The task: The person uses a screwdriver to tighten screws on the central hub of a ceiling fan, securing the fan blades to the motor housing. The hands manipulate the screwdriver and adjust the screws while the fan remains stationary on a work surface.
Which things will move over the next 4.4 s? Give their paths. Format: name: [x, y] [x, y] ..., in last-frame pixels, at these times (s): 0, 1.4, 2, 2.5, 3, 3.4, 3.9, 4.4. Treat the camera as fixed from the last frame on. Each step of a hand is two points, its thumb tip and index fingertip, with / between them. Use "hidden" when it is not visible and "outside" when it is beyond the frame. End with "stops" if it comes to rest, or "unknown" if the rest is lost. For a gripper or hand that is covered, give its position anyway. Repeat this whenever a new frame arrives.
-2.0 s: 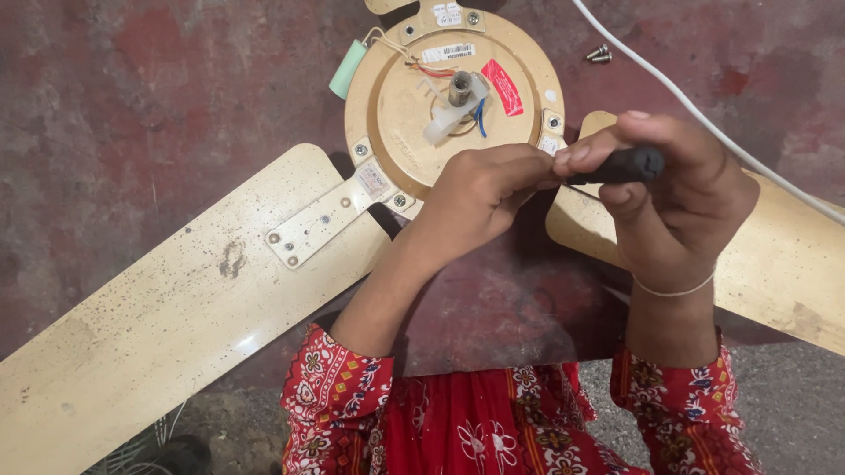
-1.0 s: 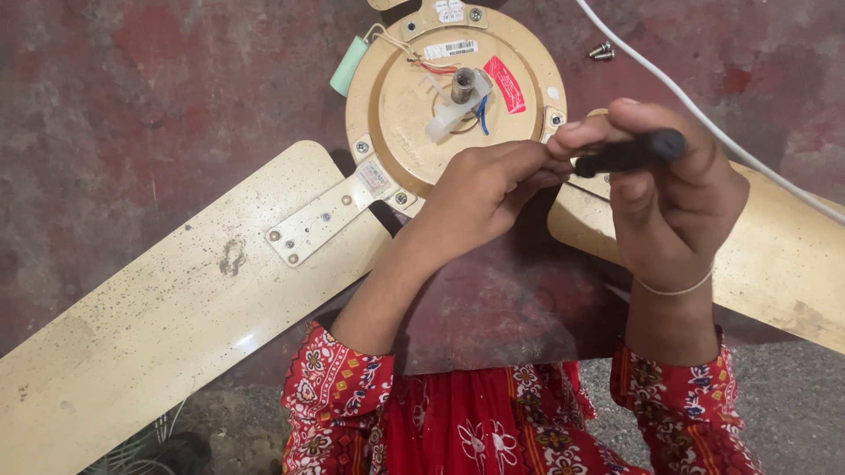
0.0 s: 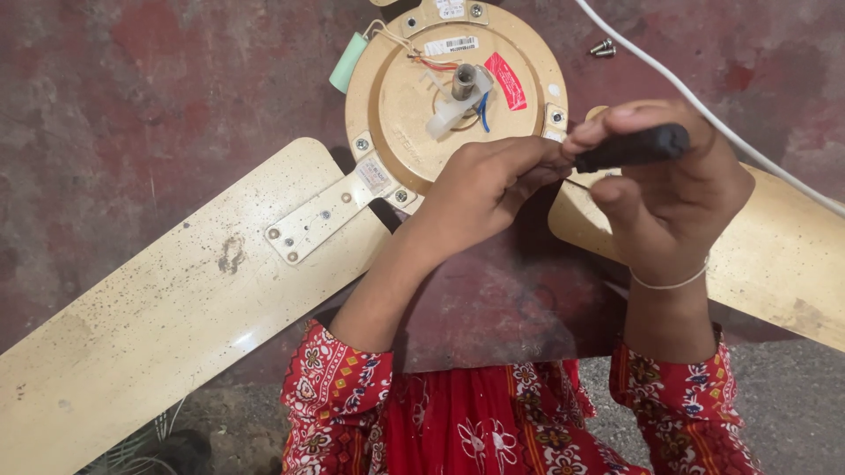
right hand: [599, 175]/[620, 124] [594, 172]/[609, 121] [562, 175]/[621, 144] [572, 176]/[619, 121] [575, 166]/[601, 125] [568, 173]/[615, 141] [605, 161]/[624, 113] [582, 174]/[642, 129]

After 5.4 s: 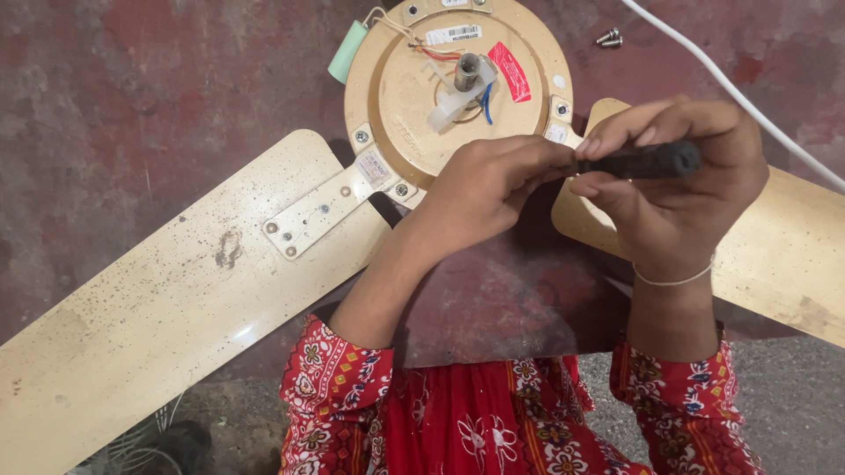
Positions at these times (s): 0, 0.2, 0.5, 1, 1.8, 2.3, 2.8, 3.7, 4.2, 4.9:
black-handled screwdriver: [626, 164] [635, 165] [626, 170] [627, 152] [608, 152] [631, 157] [617, 145] [626, 156] [614, 152] [620, 153]
left hand: [540, 183]/[571, 155] [539, 186]/[572, 159] [545, 186]/[568, 162] [527, 182]/[573, 155] [530, 188]/[571, 160] [518, 189]/[572, 158] [536, 182]/[572, 155] [529, 187]/[572, 159] [520, 185]/[569, 164] [527, 187]/[572, 154]
right hand: [583, 173]/[653, 133] [570, 171]/[668, 140] [582, 182]/[653, 118] [582, 164]/[614, 122] [599, 164]/[618, 122] [575, 168]/[638, 124] [599, 169]/[636, 109] [573, 174]/[641, 125] [580, 161]/[618, 114] [568, 164]/[624, 119]

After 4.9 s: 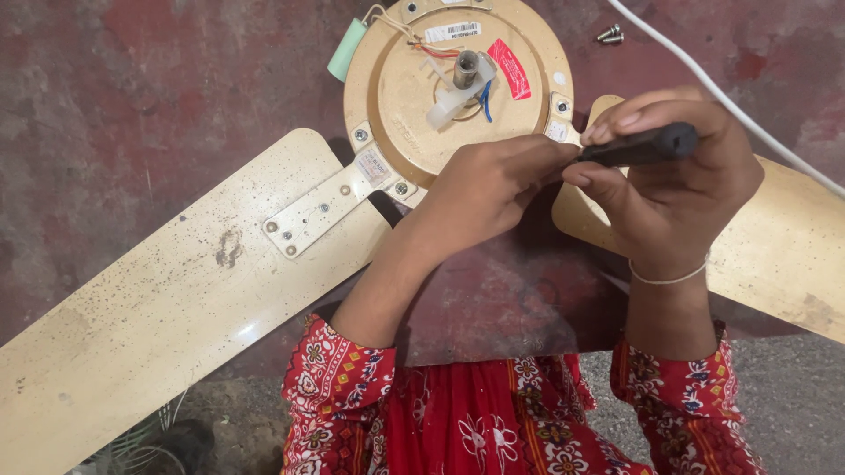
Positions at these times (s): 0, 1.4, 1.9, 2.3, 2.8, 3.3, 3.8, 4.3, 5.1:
right hand: [571, 162]/[629, 115] [607, 166]/[634, 110] [587, 164]/[642, 124] [581, 165]/[629, 129] [588, 167]/[637, 132] [579, 173]/[657, 126] [601, 162]/[627, 113] [579, 164]/[633, 131] [605, 158]/[619, 114]

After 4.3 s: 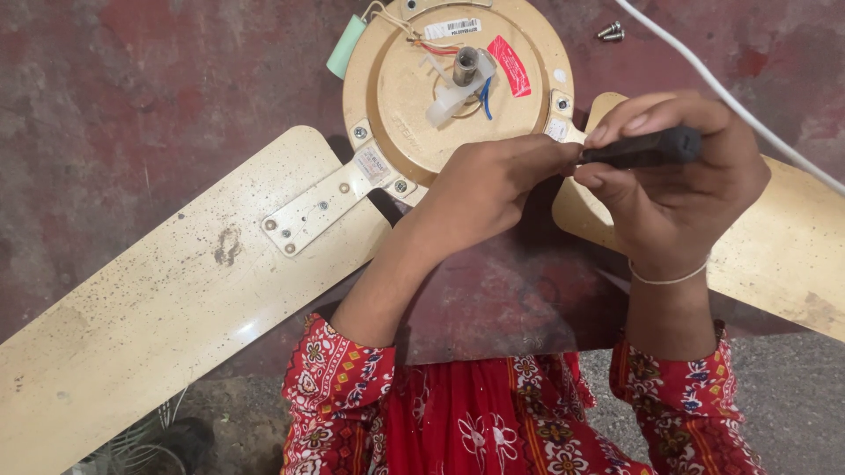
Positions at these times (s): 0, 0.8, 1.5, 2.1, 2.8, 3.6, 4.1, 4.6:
black-handled screwdriver: [627, 152] [631, 147] [626, 163] [627, 154] [632, 155] [613, 145] [665, 140] [643, 139]
left hand: [526, 182]/[579, 150] [526, 185]/[580, 156] [524, 185]/[576, 154] [527, 183]/[579, 154] [536, 181]/[580, 152] [567, 168]/[577, 141] [517, 163]/[586, 144] [535, 173]/[591, 147]
right hand: [580, 163]/[635, 130] [607, 157]/[621, 113] [580, 171]/[637, 137] [607, 166]/[632, 122] [592, 175]/[658, 127] [585, 152]/[675, 104] [645, 137]/[754, 104] [607, 135]/[688, 122]

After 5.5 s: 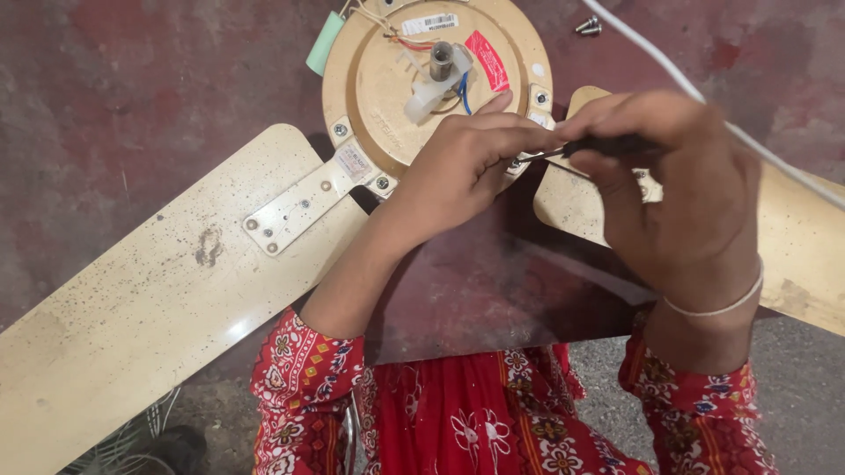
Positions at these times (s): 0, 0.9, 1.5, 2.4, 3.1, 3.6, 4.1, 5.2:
black-handled screwdriver: [597, 145] [627, 107] [605, 130] [588, 136] [592, 137] [586, 118] [586, 135] [589, 144]
left hand: [495, 160]/[558, 136] [530, 159]/[563, 132] [531, 163]/[551, 143] [531, 160]/[551, 141] [530, 159]/[550, 144] [535, 157]/[546, 130] [544, 162]/[538, 144] [535, 165]/[539, 152]
right hand: [577, 150]/[617, 122] [588, 105]/[651, 63] [590, 154]/[652, 86] [596, 146]/[654, 80] [589, 139]/[658, 73] [591, 130]/[659, 67] [564, 149]/[596, 84] [547, 158]/[608, 108]

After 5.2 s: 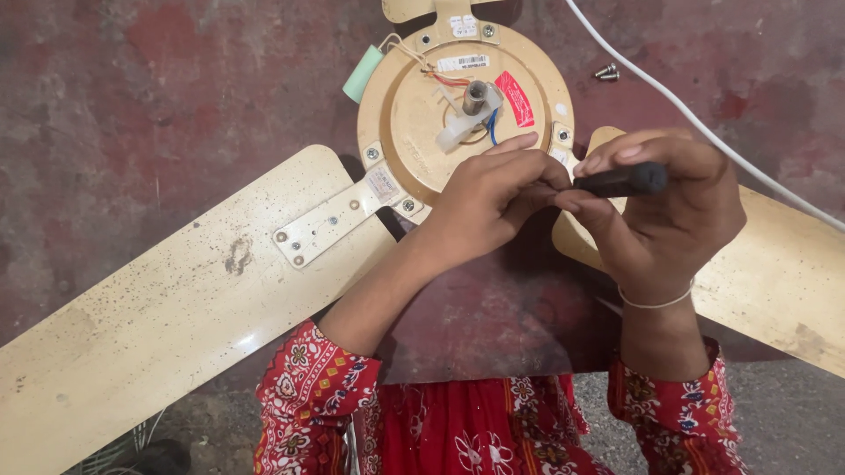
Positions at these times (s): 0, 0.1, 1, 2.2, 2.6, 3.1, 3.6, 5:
black-handled screwdriver: [610, 183] [609, 181] [613, 175] [605, 171] [608, 179] [610, 179] [614, 166] [606, 173]
right hand: [570, 193]/[629, 152] [567, 195]/[625, 149] [608, 196]/[640, 140] [599, 188]/[630, 140] [583, 182]/[619, 142] [566, 204]/[616, 152] [583, 186]/[610, 132] [638, 187]/[660, 148]

